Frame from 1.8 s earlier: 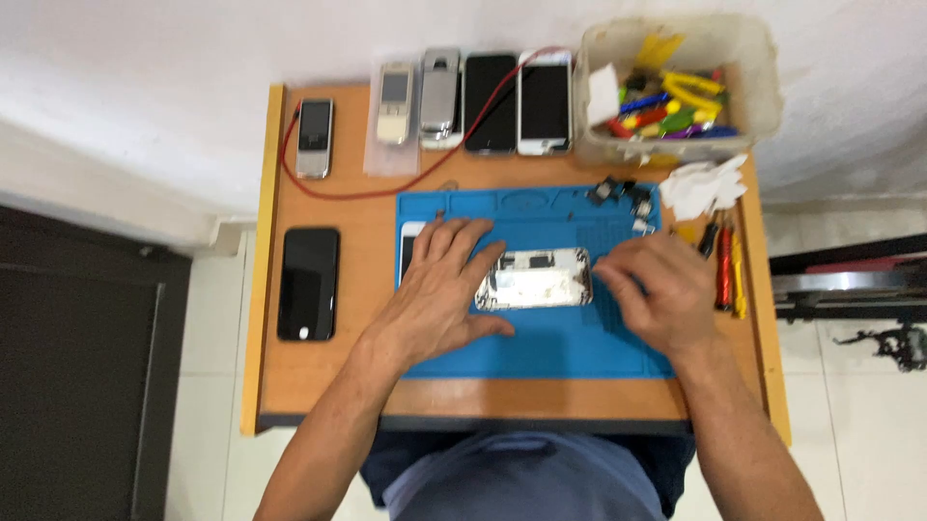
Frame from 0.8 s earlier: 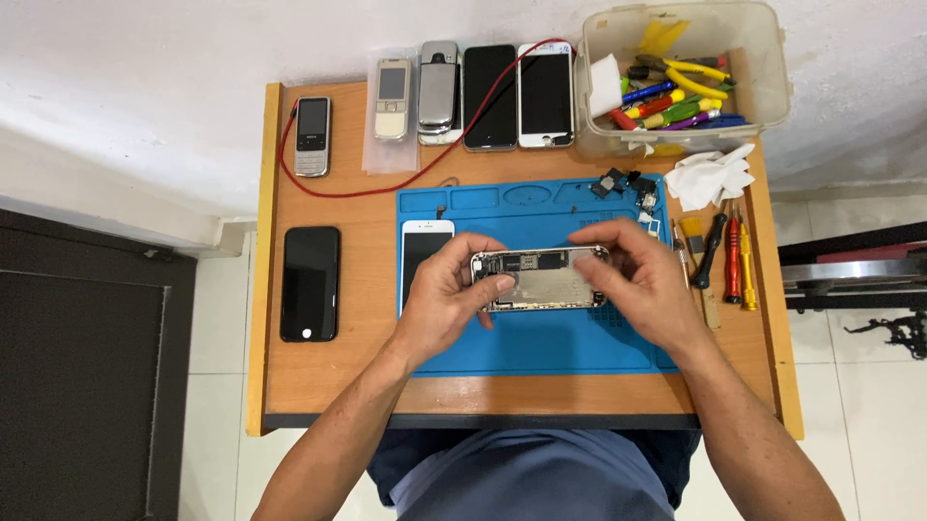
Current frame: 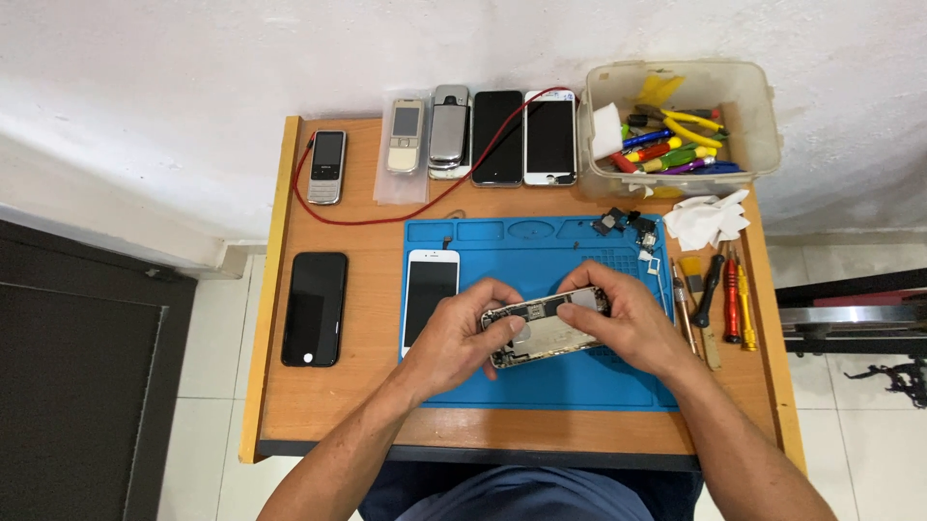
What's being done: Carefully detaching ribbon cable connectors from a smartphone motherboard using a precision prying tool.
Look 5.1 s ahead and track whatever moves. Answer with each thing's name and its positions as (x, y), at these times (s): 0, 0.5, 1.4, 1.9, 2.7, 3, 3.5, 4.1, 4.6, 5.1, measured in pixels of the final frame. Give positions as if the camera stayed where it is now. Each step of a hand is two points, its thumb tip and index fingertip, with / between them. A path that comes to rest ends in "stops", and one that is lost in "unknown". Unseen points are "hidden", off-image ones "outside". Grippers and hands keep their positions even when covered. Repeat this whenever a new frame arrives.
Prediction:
opened smartphone chassis with motherboard: (546, 327) (544, 315) (538, 310) (540, 314) (537, 315) (537, 319) stops
left hand: (519, 324)/(525, 307) (507, 312)/(511, 289) (486, 297)/(493, 282) (508, 313)/(511, 291) (501, 311)/(509, 282) (500, 314)/(509, 289) (505, 318)/(515, 293) (503, 321)/(516, 295) (514, 327)/(515, 302) (510, 321)/(516, 308)

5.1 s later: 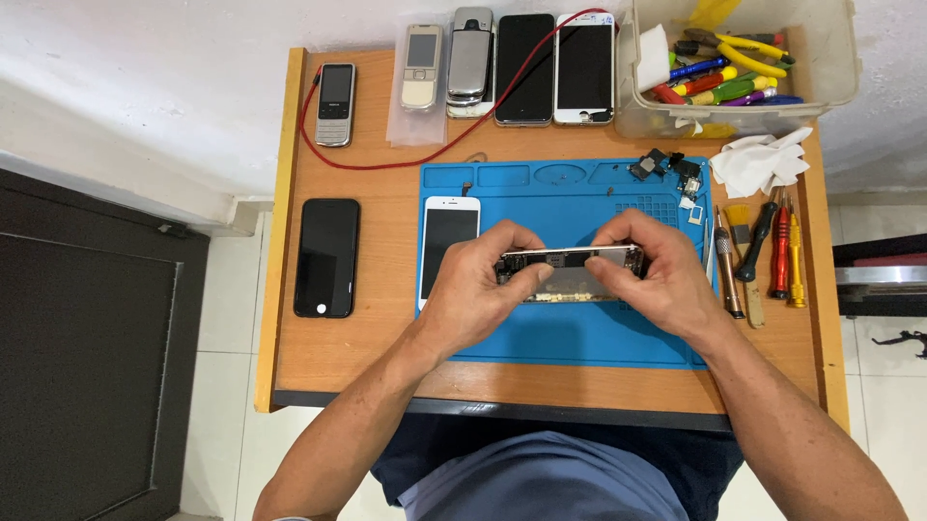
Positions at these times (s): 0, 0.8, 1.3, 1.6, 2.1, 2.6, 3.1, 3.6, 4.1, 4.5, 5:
opened smartphone chassis with motherboard: (569, 274) (576, 280) (569, 289) (569, 288) (568, 297) (565, 298) (568, 288) stops
small silver SIM tray: (695, 216) (695, 216) (695, 216) (695, 216) (695, 216) (699, 216) (666, 226) (625, 237) (567, 250) (568, 252) (564, 260)
left hand: (534, 271)/(541, 257) (544, 278)/(554, 241) (548, 286)/(550, 258) (549, 284)/(550, 256) (549, 295)/(546, 268) (555, 291)/(548, 276) (555, 285)/(551, 273) (551, 277)/(545, 263) (547, 281)/(543, 258) stops
right hand: (592, 262)/(593, 250) (588, 263)/(585, 256) (580, 274)/(572, 259) (579, 268)/(572, 252) (586, 277)/(581, 257) (700, 221)/(703, 204) (696, 214)/(705, 208) (632, 229)/(632, 231) (573, 227)/(580, 248) (571, 233)/(584, 252) (563, 244)/(574, 261)

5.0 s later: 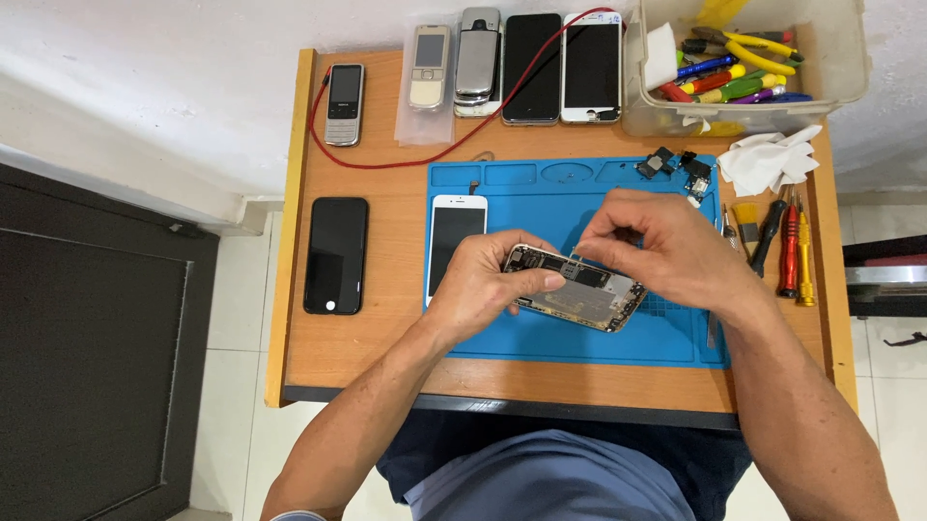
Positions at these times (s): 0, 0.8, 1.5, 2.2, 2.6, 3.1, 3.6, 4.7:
metal tweezers: (713, 323) (713, 323) (713, 323) (713, 323) (713, 323) (713, 323) (713, 323) (719, 288)
right hand: (574, 242)/(585, 259) (579, 245)/(566, 248) (592, 245)/(575, 244) (593, 249)/(574, 246) (589, 259)/(571, 255) (585, 256)/(569, 256) (681, 211)/(675, 215) (734, 295)/(711, 274)

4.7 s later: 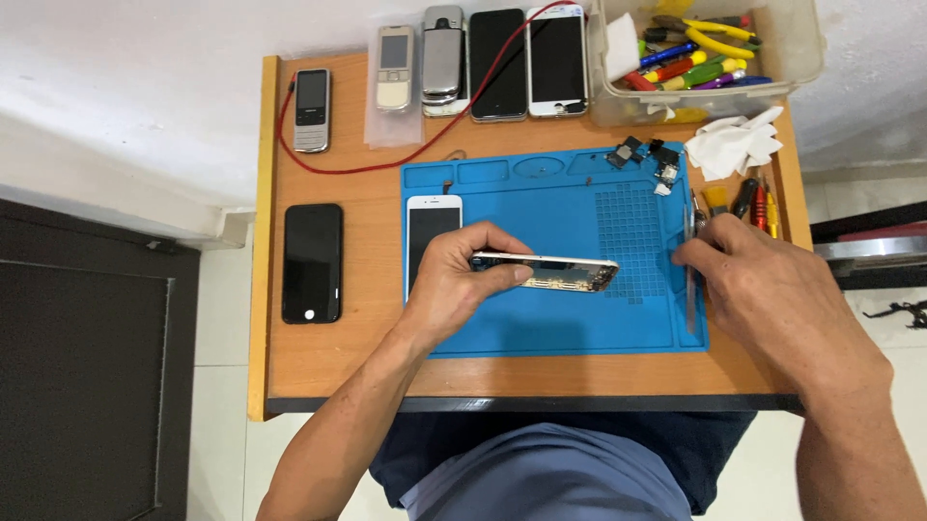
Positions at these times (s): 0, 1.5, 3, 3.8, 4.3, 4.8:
metal tweezers: (690, 272) (599, 190) (617, 165) (601, 187) (601, 188) (593, 191)
right hand: (710, 278)/(687, 259) (563, 224)/(557, 219) (565, 199)/(586, 182) (544, 225)/(566, 200) (543, 227)/(565, 203) (536, 234)/(553, 216)

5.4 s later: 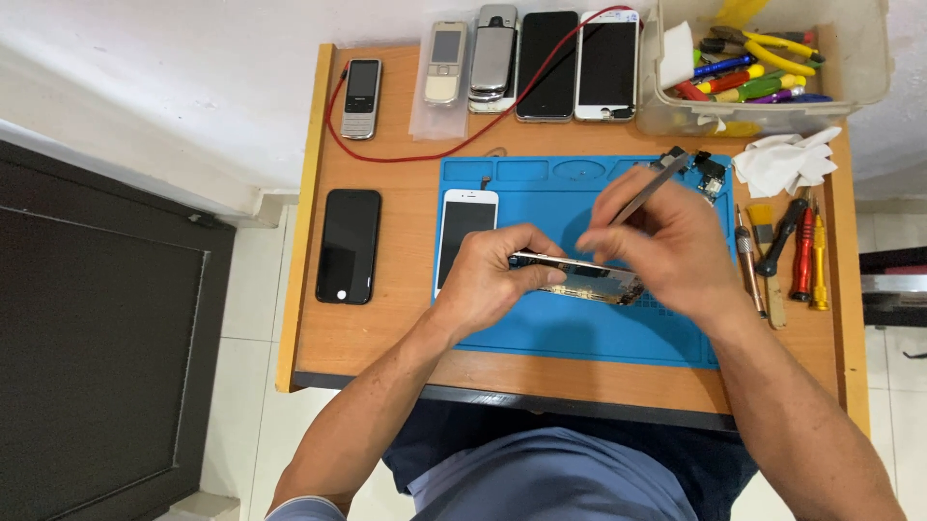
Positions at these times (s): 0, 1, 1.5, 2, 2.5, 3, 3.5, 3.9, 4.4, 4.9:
opened smartphone chassis with motherboard: (577, 278) (572, 279) (570, 278) (574, 280) (572, 281) (576, 280) (579, 281) (579, 284) (581, 287) (586, 294)
metal tweezers: (643, 197) (642, 245) (628, 258) (749, 180) (835, 227) (740, 282) (721, 282) (693, 284) (671, 285) (677, 281)
left hand: (563, 276)/(562, 257) (562, 273)/(558, 257) (561, 273)/(556, 258) (559, 271)/(556, 260) (560, 275)/(555, 262) (562, 274)/(560, 261) (563, 277)/(565, 271) (563, 282)/(563, 276) stops
right hand: (584, 234)/(594, 225) (584, 262)/(591, 258) (591, 257)/(582, 265) (675, 189)/(690, 144) (772, 222)/(808, 182) (679, 269)/(691, 254) (671, 281)/(680, 268) (647, 287)/(654, 271) (629, 286)/(632, 277) (637, 278)/(640, 273)

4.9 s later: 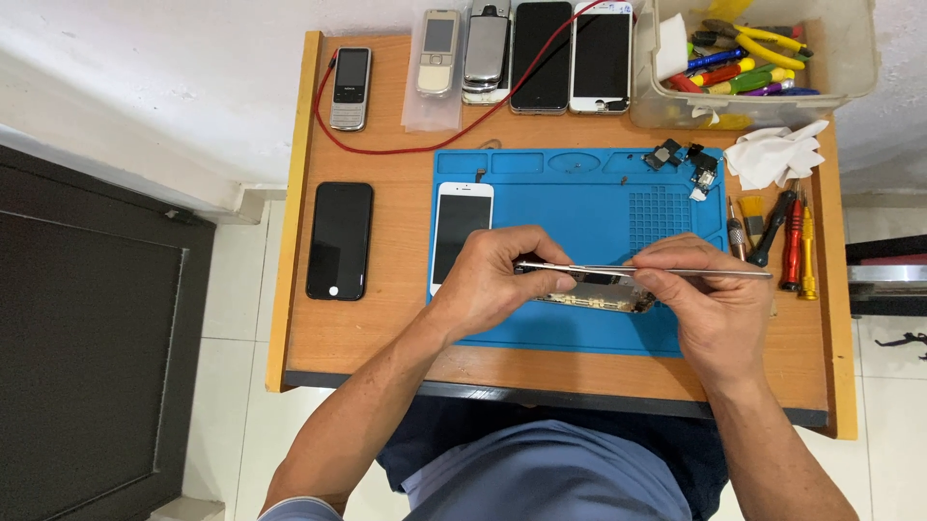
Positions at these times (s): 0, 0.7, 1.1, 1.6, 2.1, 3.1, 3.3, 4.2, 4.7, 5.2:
metal tweezers: (678, 272) (792, 238) (740, 235) (722, 236) (755, 255) (710, 264) hidden hidden (709, 261) (709, 261)
right hand: (637, 270)/(641, 265) (789, 227)/(771, 224) (726, 264)/(756, 215) (714, 267)/(727, 209) (751, 274)/(739, 229) (710, 234)/(734, 245) (656, 261)/(650, 256) (629, 245)/(622, 254) (749, 182)/(750, 184) (720, 194)/(723, 196)

